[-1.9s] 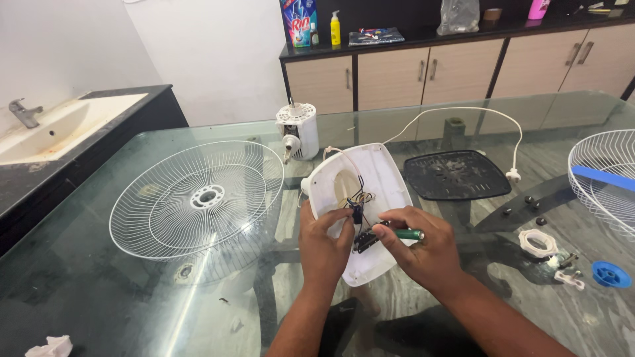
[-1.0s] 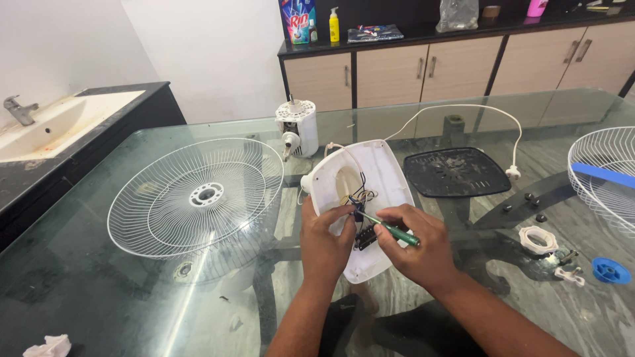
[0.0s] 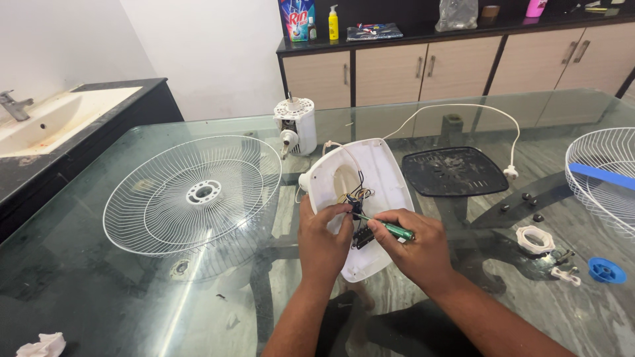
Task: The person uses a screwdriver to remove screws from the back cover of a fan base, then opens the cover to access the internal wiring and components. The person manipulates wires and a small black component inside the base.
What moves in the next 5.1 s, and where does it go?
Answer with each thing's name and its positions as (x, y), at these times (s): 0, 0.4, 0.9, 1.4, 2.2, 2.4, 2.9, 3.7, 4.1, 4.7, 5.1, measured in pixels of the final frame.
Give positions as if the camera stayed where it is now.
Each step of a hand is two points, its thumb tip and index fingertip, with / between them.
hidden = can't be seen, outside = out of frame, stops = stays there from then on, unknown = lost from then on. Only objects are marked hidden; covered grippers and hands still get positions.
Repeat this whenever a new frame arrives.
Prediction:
green-handled screwdriver: (392, 228) (390, 230) (395, 226) (388, 227) (382, 220) (382, 226) (371, 227) (376, 218) stops
right hand: (371, 225)/(379, 217) (370, 227)/(380, 215) (369, 226)/(384, 218) (367, 227)/(382, 216) (375, 226)/(384, 196) (373, 231)/(401, 194) (370, 233)/(376, 220) (377, 223)/(384, 210) stops

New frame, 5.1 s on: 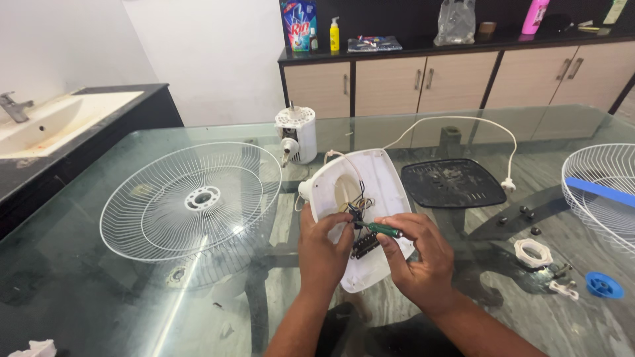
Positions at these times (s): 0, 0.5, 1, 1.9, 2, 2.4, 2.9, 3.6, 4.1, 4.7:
green-handled screwdriver: (382, 229) (382, 227) (392, 235) (364, 226) (365, 227) stops
right hand: (380, 235)/(388, 219) (382, 234)/(392, 221) (379, 230)/(379, 222) (354, 228)/(357, 217) stops

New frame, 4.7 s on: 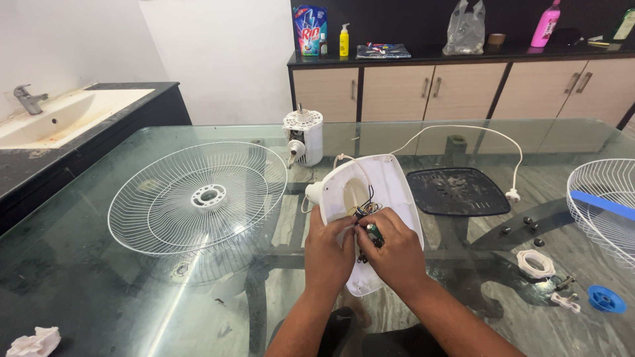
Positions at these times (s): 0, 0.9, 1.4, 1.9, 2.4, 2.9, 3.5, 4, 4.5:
green-handled screwdriver: (374, 233) (374, 234) (374, 235) (374, 234) (375, 238) (374, 231) (405, 221) (415, 213) (423, 209)
small black wired capacitor: (358, 216) (358, 217) (359, 219) (358, 219) (359, 221) (360, 220) (378, 218) (386, 219) (375, 230)
left hand: (351, 230)/(355, 219) (352, 230)/(354, 219) (350, 229)/(355, 219) (352, 231)/(354, 220) (351, 231)/(354, 219) (353, 231)/(355, 218) (350, 219)/(338, 209) (385, 235)/(372, 201) (383, 237)/(378, 211)
right hand: (358, 229)/(364, 223) (359, 231)/(363, 222) (358, 230)/(364, 222) (358, 232)/(362, 223) (357, 231)/(362, 224) (360, 231)/(366, 222) (387, 225)/(392, 219) (398, 218)/(396, 218) (409, 213)/(409, 215)

